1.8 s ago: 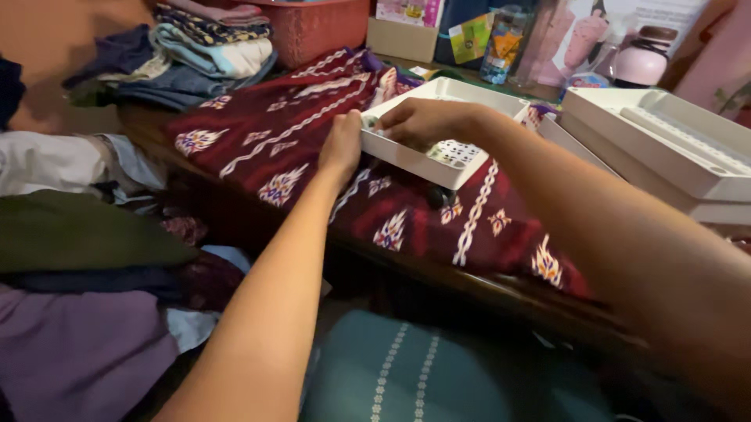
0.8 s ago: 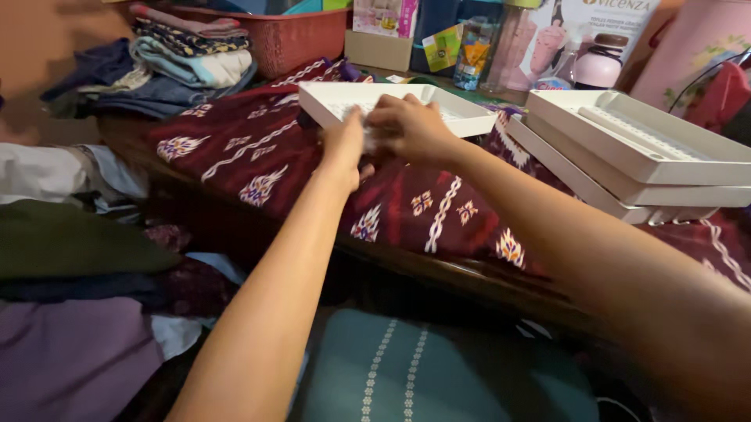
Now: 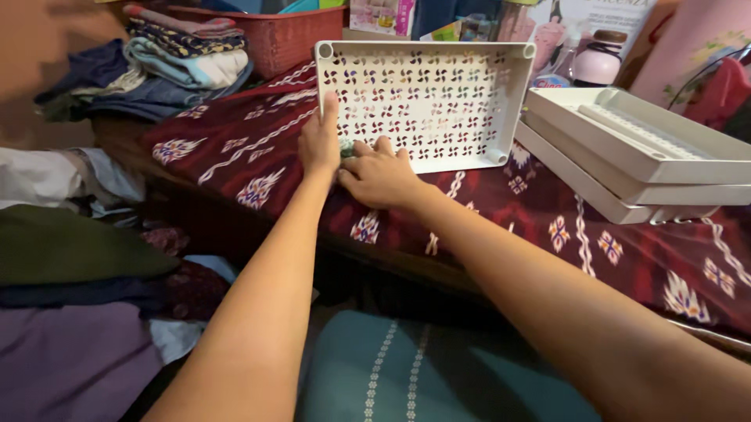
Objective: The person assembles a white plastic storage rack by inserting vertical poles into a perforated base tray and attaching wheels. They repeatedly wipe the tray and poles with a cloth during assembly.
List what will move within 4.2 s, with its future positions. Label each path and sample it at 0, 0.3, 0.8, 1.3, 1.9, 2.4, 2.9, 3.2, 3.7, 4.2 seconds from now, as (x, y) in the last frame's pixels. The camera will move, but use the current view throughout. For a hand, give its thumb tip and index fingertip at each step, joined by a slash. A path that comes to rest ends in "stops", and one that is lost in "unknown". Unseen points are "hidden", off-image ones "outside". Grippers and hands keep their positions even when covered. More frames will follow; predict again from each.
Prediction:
white perforated tray with black wheels: (422, 105) (415, 109) (419, 109) (420, 108) (416, 110) (404, 70) (369, 63) (427, 70) (451, 81) (437, 73)
green checked cloth: (349, 152) (454, 149) (423, 155) (396, 154) (503, 127) (484, 171) (494, 175) (419, 102) (417, 165) (435, 162)
left hand: (329, 95)/(334, 107) (328, 96)/(334, 120) (331, 96)/(336, 121) (331, 94)/(336, 118) (331, 94)/(331, 123) (313, 7)/(215, 5) (340, 82)/(339, 82) (372, 76)/(378, 71) (381, 77)/(386, 74) (379, 65)/(386, 76)
right hand: (344, 178)/(348, 174) (457, 164)/(461, 168) (422, 168)/(432, 176) (381, 164)/(394, 166) (509, 126)/(509, 134) (483, 105)/(471, 117) (468, 153)/(471, 153) (438, 118)/(438, 104) (432, 182)/(423, 173) (450, 180)/(439, 168)

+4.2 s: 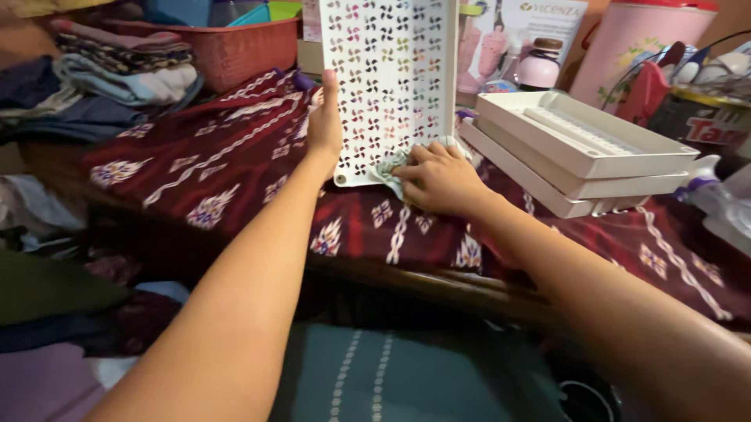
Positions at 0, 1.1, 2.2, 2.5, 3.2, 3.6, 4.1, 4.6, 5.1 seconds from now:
white perforated tray with black wheels: (390, 82) (414, 48) (403, 113) (403, 115) (397, 110) (393, 110) (404, 117) (402, 117) (387, 123)
green checked cloth: (393, 170) hidden (348, 173) (384, 172) (387, 167) (408, 96) (352, 87) (442, 132) (454, 150)
left hand: (330, 75)/(340, 86) (304, 58)/(258, 73) (309, 106)/(329, 120) (309, 108)/(322, 127) (312, 107)/(311, 129) (298, 92)/(307, 108) (297, 92)/(302, 118) (303, 91)/(310, 118) (298, 93)/(301, 128)
right hand: (408, 187)/(398, 175) (383, 159)/(387, 143) (366, 188)/(359, 179) (395, 179)/(386, 174) (395, 165)/(377, 156) (396, 122)/(392, 90) (353, 125)/(343, 96) (406, 153)/(413, 140) (435, 181)/(429, 159)

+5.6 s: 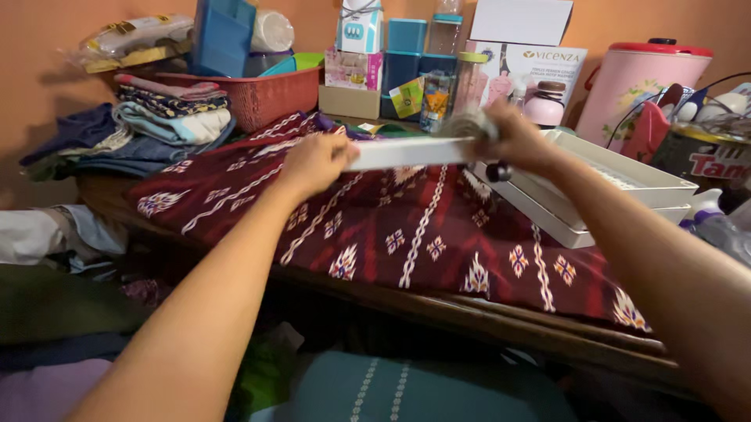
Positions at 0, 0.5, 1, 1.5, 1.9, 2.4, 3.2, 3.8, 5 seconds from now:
white perforated tray with black wheels: (411, 152) (419, 150) (428, 135) (391, 152) (387, 196) (390, 187) (393, 163) (379, 160) (383, 177)
green checked cloth: (469, 127) (395, 106) (360, 102) (371, 157) (466, 114) (367, 220) (335, 158) (403, 103) (358, 182)
left hand: (359, 152)/(348, 155) (350, 64)/(345, 80) (349, 64)/(363, 97) (327, 163)/(359, 163) (337, 174)/(357, 191) (348, 183)/(357, 199) (341, 181)/(348, 172) (335, 170)/(330, 164) (346, 170)/(325, 176)
right hand: (474, 154)/(472, 138) (374, 153)/(384, 144) (373, 128)/(373, 102) (372, 177)/(371, 146) (477, 103)/(485, 95) (381, 239)/(390, 198) (352, 176)/(346, 147) (414, 134)/(423, 93) (373, 196)/(378, 182)

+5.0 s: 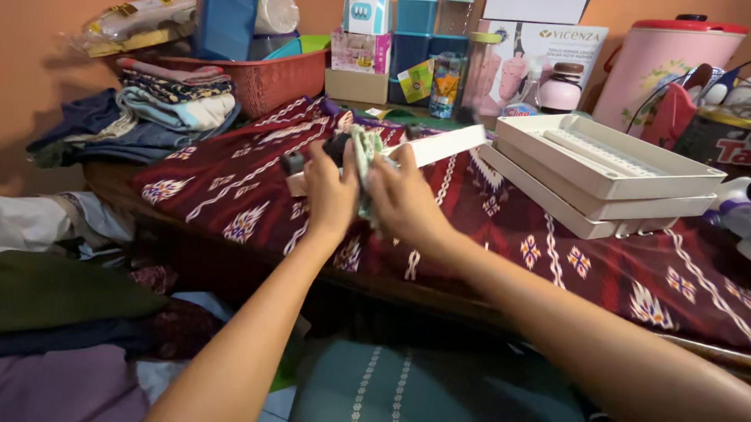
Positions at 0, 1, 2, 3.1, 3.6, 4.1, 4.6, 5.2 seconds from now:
white perforated tray with black wheels: (393, 155) (403, 177) (340, 174) (343, 173) (361, 132) (383, 151) (368, 151) (372, 149)
green checked cloth: (366, 158) (409, 188) (429, 188) (444, 181) (483, 211) (478, 205) (489, 176) (423, 163)
left hand: (355, 146)/(334, 152) (344, 177)/(351, 152) (381, 160)/(373, 156) (424, 205)/(404, 172) (392, 123)/(341, 94) (392, 180)/(408, 172) (416, 177)/(412, 160) (311, 159)/(295, 143)
right hand: (381, 174)/(387, 159) (420, 197)/(425, 191) (422, 173)/(415, 169) (430, 215)/(448, 144) (428, 138)/(440, 118) (473, 116)/(456, 148) (501, 136)/(494, 135) (435, 146)/(437, 131)

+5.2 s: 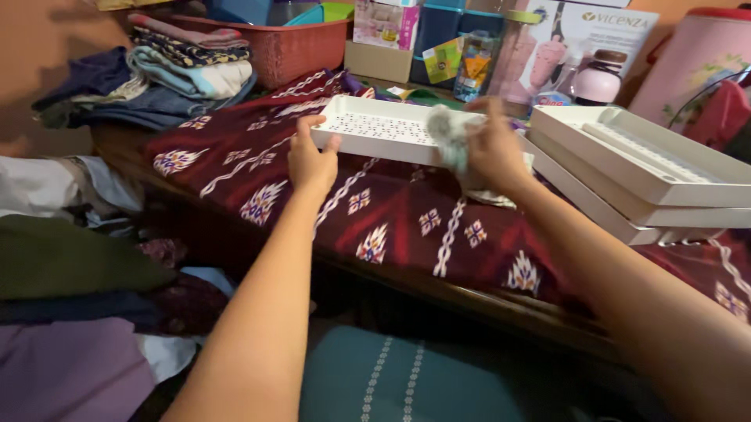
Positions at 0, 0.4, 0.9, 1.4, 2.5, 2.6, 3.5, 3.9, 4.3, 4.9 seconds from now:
white perforated tray with black wheels: (405, 131) (414, 132) (440, 137) (417, 131) (424, 133) (420, 131) (446, 130) (403, 139) (447, 147) (449, 147)
green checked cloth: (460, 150) (499, 176) (370, 156) (486, 176) (487, 171) (480, 166) (434, 171) (468, 108) (417, 187) (430, 203)
left hand: (339, 138)/(324, 120) (348, 143)/(333, 128) (338, 150)/(330, 119) (341, 148)/(330, 122) (401, 139)/(391, 135) (401, 137)/(392, 135) (370, 121)/(334, 130) (361, 130)/(353, 130) (354, 129)/(354, 127) (360, 133)/(350, 124)
right hand: (475, 132)/(478, 116) (481, 170)/(489, 155) (335, 143)/(344, 127) (464, 170)/(475, 152) (472, 179)/(474, 153) (471, 172)/(473, 154) (429, 168)/(444, 163) (485, 103)/(492, 87) (395, 188)/(395, 168) (404, 201)/(397, 162)

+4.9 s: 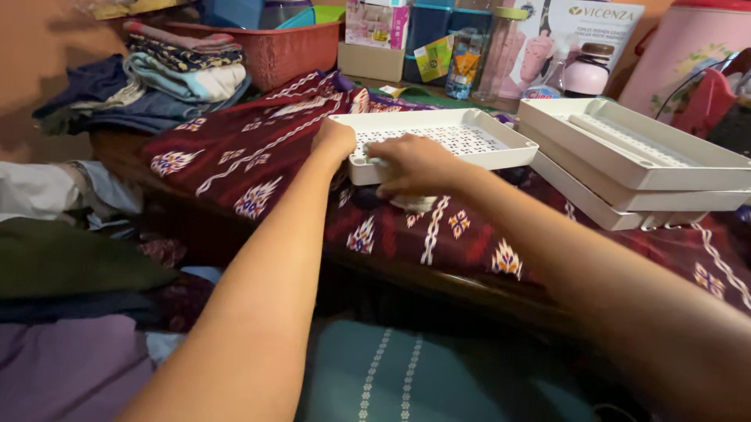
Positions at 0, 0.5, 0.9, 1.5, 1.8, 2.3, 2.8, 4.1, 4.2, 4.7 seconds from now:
white perforated tray with black wheels: (432, 143) (436, 122) (453, 122) (452, 128) (443, 130) (446, 130) (449, 131) (406, 126) (397, 126) (397, 126)
green checked cloth: (411, 197) (428, 140) (385, 99) (382, 94) (425, 103) (510, 141) (361, 189) (527, 204) (527, 204) (517, 210)
white plastic pole: hidden hidden hidden hidden hidden hidden hidden (603, 108) (614, 105) (431, 91)
left hand: (343, 132)/(333, 123) (337, 81)/(330, 61) (354, 92)/(348, 78) (350, 97)/(346, 88) (345, 100)/(345, 93) (345, 100)/(345, 87) (346, 100)/(349, 100) (456, 152)/(451, 139) (447, 143)/(445, 109) (435, 123)/(434, 133)
right hand: (385, 196)/(377, 158) (426, 130)/(429, 131) (367, 128)/(359, 110) (368, 138)/(355, 105) (438, 122)/(431, 91) (504, 161)/(508, 162) (360, 161)/(378, 171) (612, 142)/(632, 139) (632, 108)/(639, 110) (466, 187)/(472, 176)

